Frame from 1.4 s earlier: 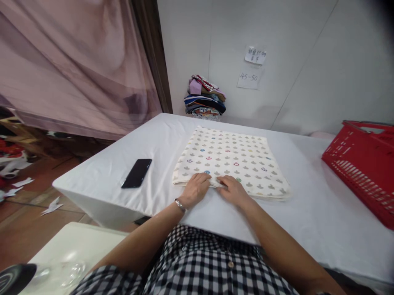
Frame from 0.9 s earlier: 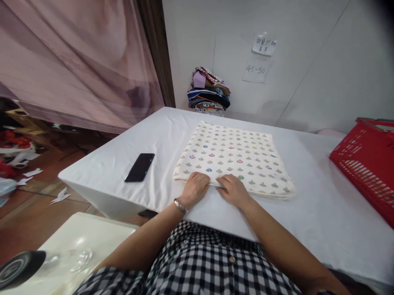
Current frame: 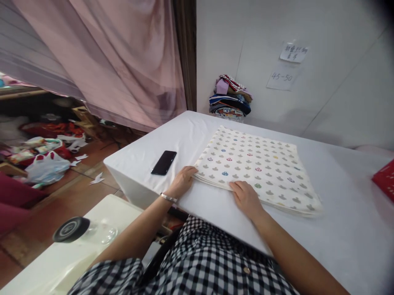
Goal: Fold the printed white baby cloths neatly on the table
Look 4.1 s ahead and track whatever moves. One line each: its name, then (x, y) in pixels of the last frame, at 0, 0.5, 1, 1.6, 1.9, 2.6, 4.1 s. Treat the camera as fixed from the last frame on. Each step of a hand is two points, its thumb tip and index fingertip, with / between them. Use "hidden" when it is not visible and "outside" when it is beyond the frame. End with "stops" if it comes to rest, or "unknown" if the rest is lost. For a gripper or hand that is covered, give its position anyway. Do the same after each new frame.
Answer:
left hand: (189, 178)/(199, 172) (189, 180)/(193, 172) (190, 175)/(193, 172) (190, 178)/(193, 172) (195, 178)/(200, 175) (192, 177)/(195, 178) (217, 160)/(213, 152)
right hand: (235, 191)/(229, 185) (234, 191)/(228, 186) (233, 192)/(228, 186) (232, 191)/(227, 189) (232, 191)/(227, 189) (232, 191)/(227, 188) (236, 177)/(235, 168)

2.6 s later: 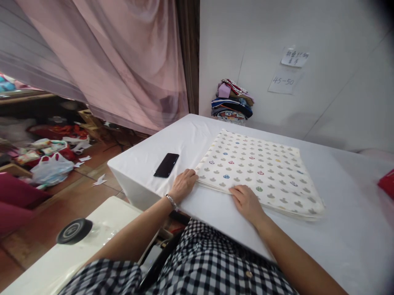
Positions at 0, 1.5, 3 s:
left hand: (194, 180)/(198, 181) (219, 163)/(216, 155) (219, 160)/(214, 152)
right hand: (235, 195)/(229, 192) (239, 180)/(238, 172) (214, 134)/(218, 131)

